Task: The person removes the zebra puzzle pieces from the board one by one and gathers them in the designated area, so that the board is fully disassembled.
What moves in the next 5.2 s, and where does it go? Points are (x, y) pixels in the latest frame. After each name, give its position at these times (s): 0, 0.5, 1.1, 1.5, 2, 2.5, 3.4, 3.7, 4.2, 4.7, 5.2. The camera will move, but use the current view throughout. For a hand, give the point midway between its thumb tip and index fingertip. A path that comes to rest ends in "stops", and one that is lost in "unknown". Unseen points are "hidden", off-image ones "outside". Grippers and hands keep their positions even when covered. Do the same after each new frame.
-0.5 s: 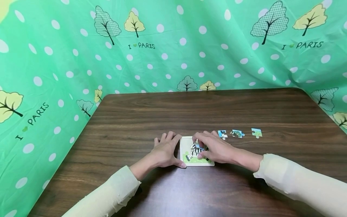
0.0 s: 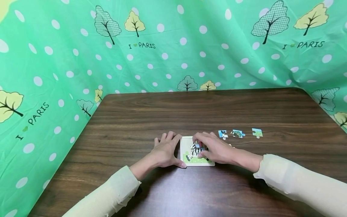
black and white striped puzzle piece: (196, 149) (196, 148) (226, 146) (249, 150) (246, 149) stops
blue zebra rump puzzle piece: (205, 149) (205, 149) (205, 149) (205, 149) (205, 149) (205, 149) (204, 149) (204, 149) (213, 143) (228, 143) (257, 146)
right hand: (201, 151) (201, 149) (233, 145) (255, 150) (241, 147) (209, 151) (207, 152) (207, 151) (218, 146) (235, 146) (262, 147)

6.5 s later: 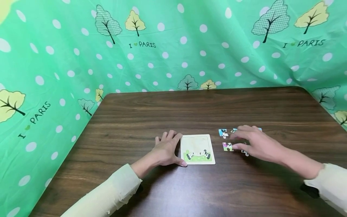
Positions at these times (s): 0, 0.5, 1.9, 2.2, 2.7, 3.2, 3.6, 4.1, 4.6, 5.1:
right hand: (237, 145) (202, 153) (191, 159) (192, 159) (194, 159) stops

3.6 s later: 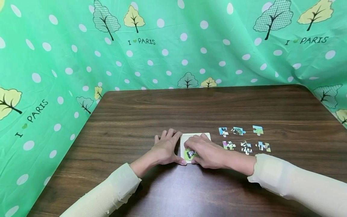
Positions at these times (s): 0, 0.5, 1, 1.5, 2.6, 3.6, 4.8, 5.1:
green front hoof corner puzzle piece: (189, 154) (189, 154) (190, 154) (191, 154) (234, 158) hidden hidden (234, 160)
green grass edge puzzle piece: (197, 156) (197, 156) (197, 156) (197, 156) (197, 156) (197, 156) (201, 154) (222, 152)
right hand: (194, 157) (194, 158) (194, 157) (196, 157) (239, 160) (198, 161) (204, 160) (223, 156)

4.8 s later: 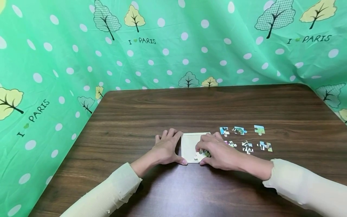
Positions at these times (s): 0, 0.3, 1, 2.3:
green grass edge puzzle piece: (202, 154) (223, 152) (251, 161) hidden
right hand: (205, 160) (224, 156) (255, 166) (212, 162)

